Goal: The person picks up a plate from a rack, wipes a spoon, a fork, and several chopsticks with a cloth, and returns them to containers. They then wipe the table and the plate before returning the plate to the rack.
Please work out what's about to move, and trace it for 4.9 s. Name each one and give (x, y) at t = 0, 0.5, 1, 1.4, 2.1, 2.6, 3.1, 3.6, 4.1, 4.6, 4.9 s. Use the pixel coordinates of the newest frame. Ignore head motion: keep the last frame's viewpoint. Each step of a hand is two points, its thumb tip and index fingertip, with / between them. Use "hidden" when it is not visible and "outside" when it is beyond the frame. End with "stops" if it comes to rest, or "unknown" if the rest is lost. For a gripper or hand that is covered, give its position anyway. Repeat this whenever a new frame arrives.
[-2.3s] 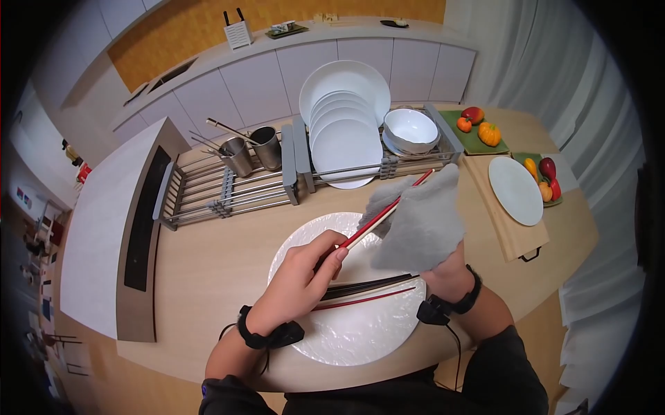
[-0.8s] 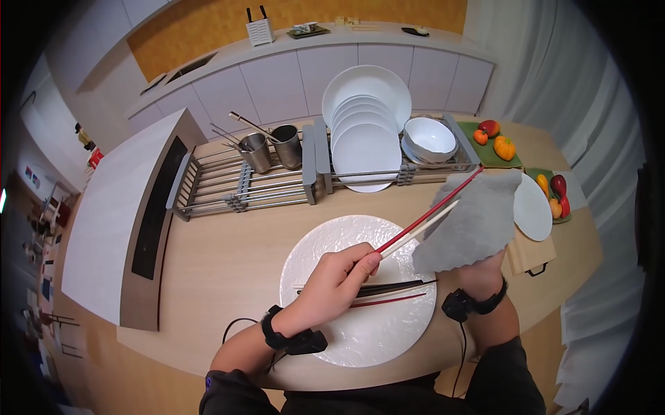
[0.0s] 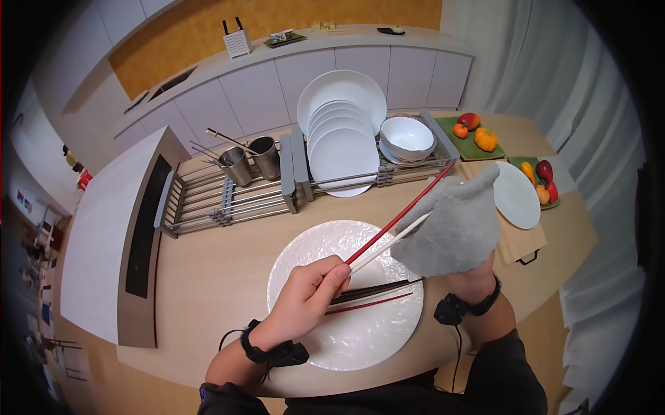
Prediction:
gray cloth: (453, 226) (410, 250) (409, 252) (468, 220) (428, 248) (453, 206) (473, 216) (428, 243) (468, 244) (429, 250) (437, 246)
red and white chopstick pair: (384, 237) (382, 227) (383, 227) (387, 239) (380, 235) (398, 243) (399, 253) (401, 240) (412, 263) (384, 243) (387, 247)
left hand: (345, 267)/(342, 292) (345, 262)/(346, 291) (347, 264)/(346, 291) (344, 270)/(340, 297) (340, 271)/(341, 283) (346, 277)/(342, 301) (342, 281)/(334, 310) (348, 285)/(344, 320) (365, 299)/(352, 330) (352, 284)/(355, 295) (351, 286)/(351, 297)
right hand: (476, 216)/(456, 188) (401, 244)/(397, 226) (414, 243)/(393, 224) (489, 211)/(465, 186) (446, 236)/(436, 208) (450, 226)/(447, 195) (494, 210)/(471, 178) (395, 250)/(391, 227) (439, 239)/(444, 205) (420, 245)/(414, 222) (415, 247)/(419, 226)

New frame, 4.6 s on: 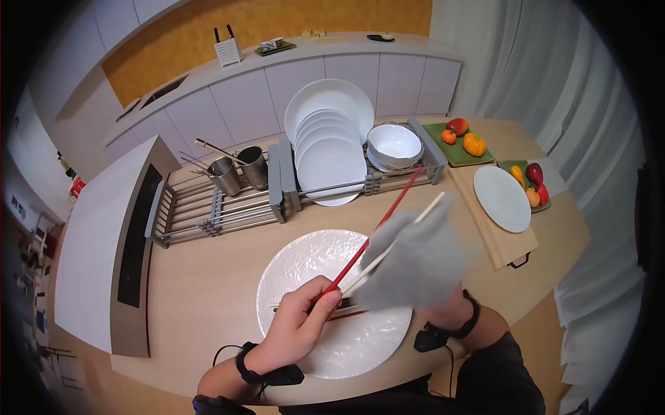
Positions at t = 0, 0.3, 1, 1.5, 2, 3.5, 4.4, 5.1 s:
gray cloth: (412, 259) (421, 255) (408, 273) (459, 216) (414, 251) (443, 244) (438, 248) (446, 242)
red and white chopstick pair: (368, 253) (372, 256) (377, 253) (377, 256) (391, 264) (234, 146) hidden (276, 116)
left hand: (337, 294)/(341, 304) (336, 296)/(336, 306) (334, 298)/(335, 304) (331, 292)/(332, 301) (345, 297)/(346, 322) (218, 126)/(219, 129) (265, 121)/(266, 119) (289, 141)/(292, 131)
right hand: (403, 255)/(397, 232) (398, 257)/(402, 236) (426, 249)/(401, 229) (477, 214)/(471, 177) (414, 236)/(396, 218) (454, 223)/(440, 223) (447, 224)/(437, 230) (462, 221)/(444, 218)

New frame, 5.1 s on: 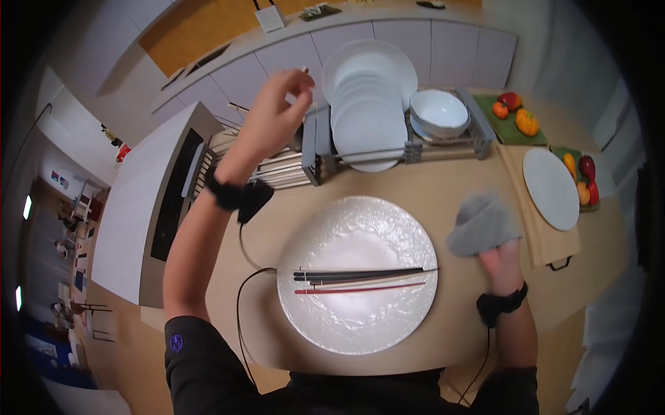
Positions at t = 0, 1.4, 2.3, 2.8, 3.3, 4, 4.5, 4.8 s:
gray cloth: (483, 226) (485, 221) (413, 193) (411, 198) (391, 198) (437, 190) (381, 202) (385, 229)
red and white chopstick pair: (306, 77) (299, 94) stops
black and white chopstick pair: (359, 273) (347, 272) (293, 162) (331, 167) (314, 173) (325, 186) (331, 178) (355, 185)
left hand: (311, 101)/(315, 91) (338, 280)/(338, 273) (314, 209)/(326, 207) (324, 221)/(327, 243) (328, 214)/(338, 239) (316, 221)/(316, 239) (315, 232)/(330, 264) (325, 247)/(332, 279)
right hand: (504, 205)/(485, 199) (502, 203)/(485, 195) (442, 176)/(397, 154) (434, 183)/(403, 161) (414, 184)/(395, 159) (484, 188)/(443, 143) (380, 214)/(367, 170) (357, 238)/(342, 189)

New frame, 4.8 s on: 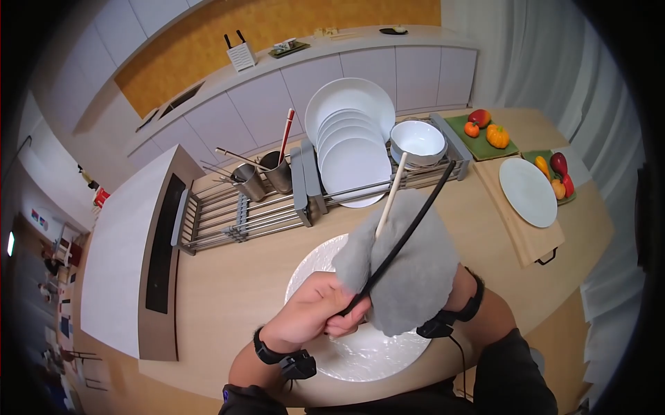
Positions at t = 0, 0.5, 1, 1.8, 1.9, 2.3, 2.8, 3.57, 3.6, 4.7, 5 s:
gray cloth: (403, 261) (470, 205) (405, 267) (409, 256) (398, 258) (475, 193) (398, 281) (398, 307) (398, 309) (481, 219) (471, 228)
black and white chopstick pair: (393, 230) (384, 234) (390, 244) (357, 213) (364, 212) (340, 240) (351, 286) (363, 281) (363, 284) (228, 165) (242, 154)
left hand: (350, 285)/(359, 313) (341, 268)/(344, 281) (351, 288)/(353, 325) (337, 255)/(337, 266) (337, 259)/(335, 267) (308, 266)/(296, 272) (338, 293)/(318, 295) (342, 297)/(327, 298) (343, 297)/(327, 298) (215, 175)/(210, 174) (234, 154)/(234, 156)
right hand: (380, 273)/(359, 231) (451, 224)/(447, 162) (389, 277)/(369, 265) (428, 258)/(393, 216) (428, 252)/(386, 217) (499, 183)/(464, 158) (385, 290)/(373, 277) (381, 298)/(369, 277) (384, 298)/(371, 277) (497, 207)/(476, 200) (487, 209)/(466, 211)

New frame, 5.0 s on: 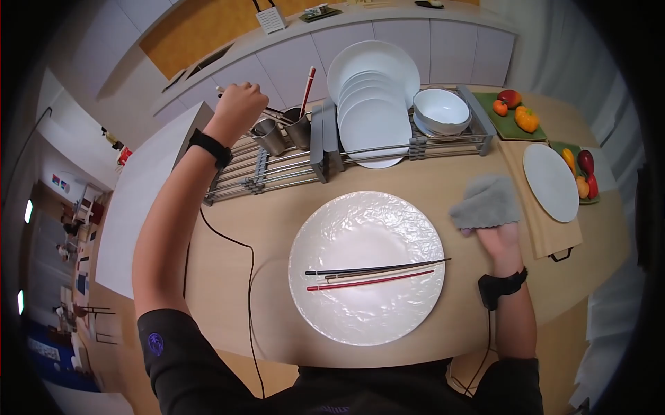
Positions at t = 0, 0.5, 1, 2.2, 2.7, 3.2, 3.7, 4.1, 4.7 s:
gray cloth: (486, 203) (481, 205) (474, 211) (481, 210) (482, 208) (482, 206) (481, 210) (480, 208) (474, 211)
black and white chopstick pair: (262, 108) (289, 95) (309, 80) (300, 108) stops
black and red chopstick pair: (372, 276) (372, 276) (372, 276) (377, 272) (366, 265) (372, 276) (369, 274) (350, 240) (352, 271)
left hand: (253, 107)/(253, 109) (294, 97)/(293, 100) (313, 94)/(311, 91) (350, 282)/(359, 262) (345, 270)/(343, 265) (346, 285)/(346, 273) (341, 278)/(349, 266) (328, 249)/(329, 247) (334, 298)/(338, 296)
right hand: (505, 185)/(482, 184) (500, 185)/(478, 185) (487, 187)/(467, 196) (501, 193)/(480, 181) unknown

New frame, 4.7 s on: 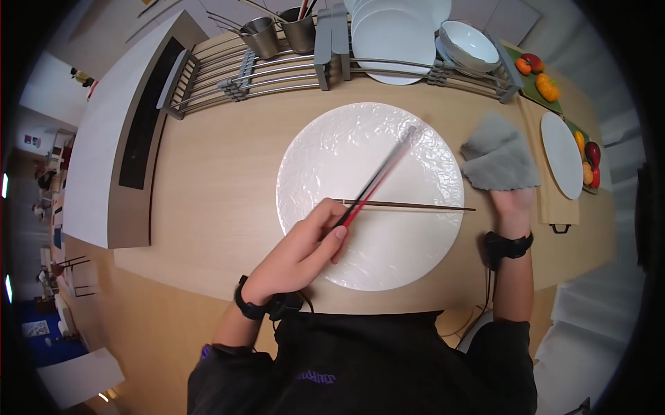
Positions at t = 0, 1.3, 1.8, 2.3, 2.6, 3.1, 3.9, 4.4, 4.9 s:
gray cloth: (499, 156) (443, 178) (443, 170) (441, 163) (485, 155) (463, 168) (518, 161) (480, 170) (517, 163)
black and red chopstick pair: (364, 197) (413, 165) (407, 157) (417, 158) (430, 161) (431, 150) (428, 159) (458, 203) (444, 187)
left hand: (343, 231)/(347, 229) (382, 191)/(378, 214) (376, 177)/(377, 209) (378, 181)/(374, 215) (375, 186)/(363, 213) (378, 180)/(364, 205) (368, 175)/(349, 198) (382, 199)/(349, 236) (377, 195)/(344, 236)
right hand: (527, 159)/(508, 137) (436, 173)/(432, 141) (444, 168)/(438, 140) (416, 159)/(405, 137) (513, 151)/(491, 125) (449, 173)/(453, 151) (491, 146)/(498, 121) (468, 152)/(430, 127) (465, 161)/(465, 126)

